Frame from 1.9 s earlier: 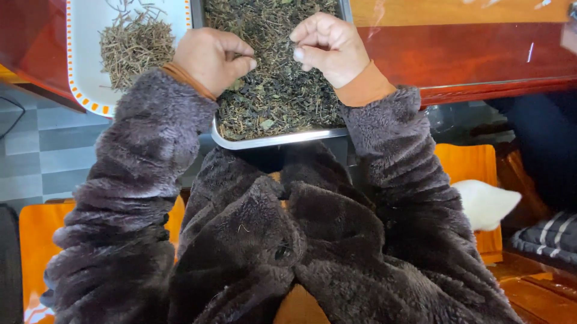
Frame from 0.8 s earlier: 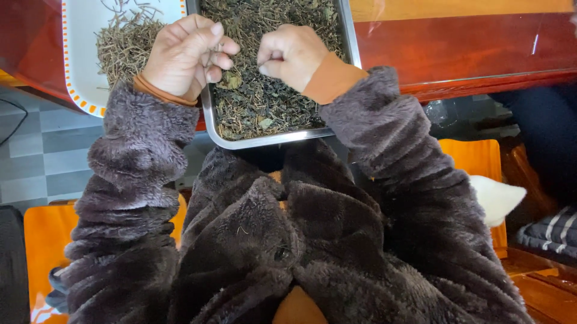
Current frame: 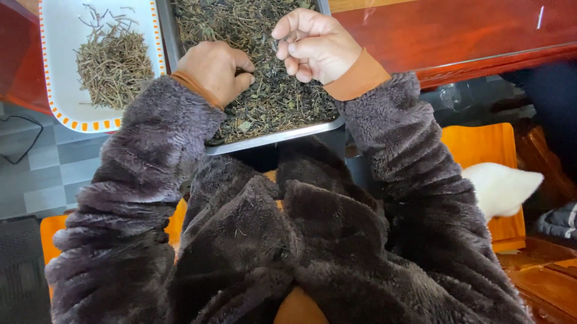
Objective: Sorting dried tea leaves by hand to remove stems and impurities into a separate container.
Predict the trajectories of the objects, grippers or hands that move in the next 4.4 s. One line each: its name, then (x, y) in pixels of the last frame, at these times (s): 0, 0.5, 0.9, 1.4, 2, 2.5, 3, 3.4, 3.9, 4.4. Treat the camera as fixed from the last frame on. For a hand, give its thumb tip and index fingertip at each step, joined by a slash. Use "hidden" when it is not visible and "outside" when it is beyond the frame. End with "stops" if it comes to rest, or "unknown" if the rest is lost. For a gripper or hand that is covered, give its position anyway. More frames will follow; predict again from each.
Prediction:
left hand: (254, 76)/(253, 67) (230, 53)/(235, 57) (221, 58)/(224, 65) (235, 55)/(235, 59) (127, 47)/(116, 52) unknown
right hand: (289, 51)/(277, 36) (265, 83)/(261, 83) (265, 73)/(267, 82) (269, 47)/(273, 59) (250, 37)/(250, 47) unknown

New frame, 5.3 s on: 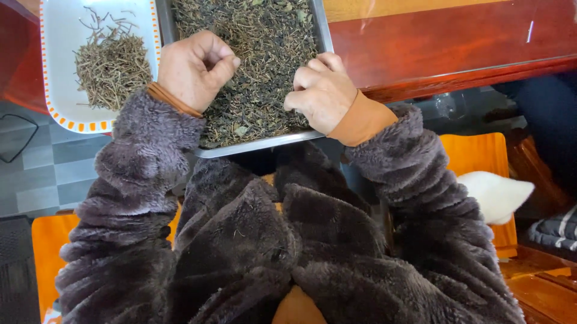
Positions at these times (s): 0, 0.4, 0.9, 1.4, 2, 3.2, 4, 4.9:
left hand: (237, 57)/(229, 66) (244, 72)/(248, 62) (246, 83)/(246, 72) (243, 71)/(242, 76) (224, 66)/(235, 56) (227, 59)/(227, 79) (207, 66)/(208, 87) (228, 79)/(216, 77)
right hand: (294, 96)/(291, 111) (297, 98)/(300, 106) (306, 84)/(290, 92) (294, 72)/(299, 77) (290, 73)/(284, 77) (297, 87)/(300, 75) (289, 80)/(291, 84) (286, 89)/(288, 92)

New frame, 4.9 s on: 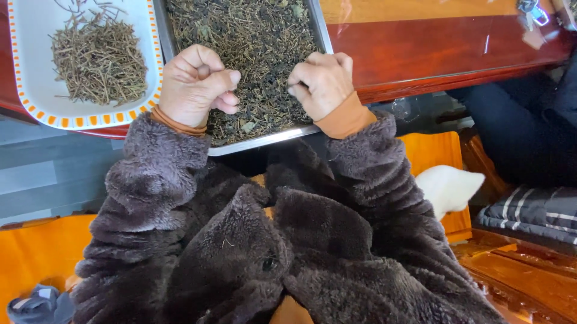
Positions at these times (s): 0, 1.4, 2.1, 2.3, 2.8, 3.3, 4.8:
small dried green tea leaf: hidden hidden hidden hidden (275, 35) (278, 48) hidden
left hand: (240, 72)/(227, 70) (225, 64)/(230, 51) (204, 53)/(209, 37) (204, 53)/(211, 39) (224, 52)/(230, 43) (259, 68)/(257, 53) (225, 73)/(222, 59)
right hand: (288, 85)/(291, 88) (290, 55)/(289, 59) (256, 75)/(242, 76) (255, 75)/(255, 81) (277, 38)/(277, 39) (281, 49)/(279, 52) (258, 65)/(257, 66)

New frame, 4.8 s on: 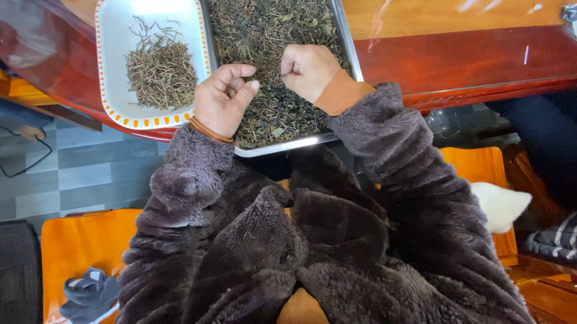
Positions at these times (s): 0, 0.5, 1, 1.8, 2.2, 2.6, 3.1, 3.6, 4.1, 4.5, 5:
left hand: (256, 83)/(255, 71) (248, 76)/(252, 67) (208, 76)/(215, 60) (81, 63)/(88, 30) (182, 58)/(184, 55) (256, 87)/(253, 75) (262, 81)/(253, 86) (258, 79)/(258, 80) (258, 86)/(259, 78) stops
right hand: (286, 76)/(285, 77) (289, 70)/(292, 72) (272, 62)/(280, 71) (173, 46)/(162, 42) (301, 24)/(297, 10) (320, 45)/(316, 33) (311, 61)/(309, 52) (296, 94)/(297, 89) (303, 74)/(297, 69) (292, 98)/(284, 83) (289, 87)/(290, 79)

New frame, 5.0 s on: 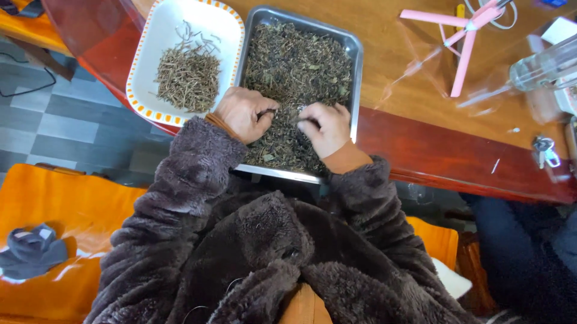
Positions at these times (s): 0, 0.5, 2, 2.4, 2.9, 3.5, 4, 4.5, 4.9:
left hand: (271, 115)/(275, 110) (266, 111)/(273, 107) (269, 116)/(273, 108) (278, 125)/(286, 119) (284, 125)/(279, 117) (272, 93)/(270, 94) (263, 99)/(266, 98) (256, 88)/(264, 81) (255, 89)/(263, 83)
right hand: (297, 123)/(300, 117) (308, 110)/(307, 102) (304, 127)/(308, 115) (302, 125)/(304, 120) (307, 117)/(313, 112) (303, 100)/(302, 104) (288, 102)/(290, 107) (311, 92)/(309, 92) (279, 108)/(277, 98)

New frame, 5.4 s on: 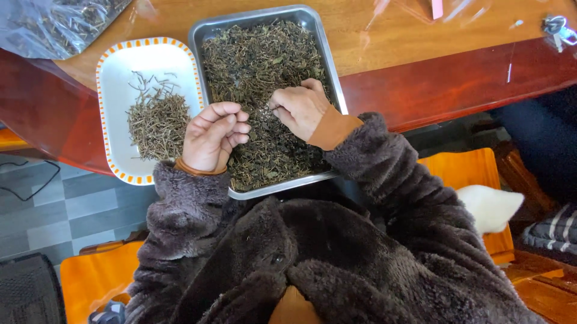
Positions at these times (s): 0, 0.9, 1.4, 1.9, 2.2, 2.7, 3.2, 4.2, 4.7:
thin dried tea sprig: hidden (269, 125) (269, 124) (254, 115) (247, 117) hidden hidden hidden hidden
left hand: (233, 117)/(238, 107) (274, 126)/(269, 116) (270, 123)/(267, 125) (250, 114)/(252, 119) (251, 118)/(247, 114) (225, 109)/(243, 98) (238, 112)/(245, 99) (247, 110)/(242, 115) (232, 114)/(231, 107)
right hand: (274, 110)/(275, 109) (271, 124)/(268, 121) (270, 121)/(271, 119) (287, 95)/(283, 99) (289, 100)/(291, 97) (276, 116)/(280, 111) (275, 105)/(276, 105) (276, 99)/(273, 101) (270, 125)/(268, 118)

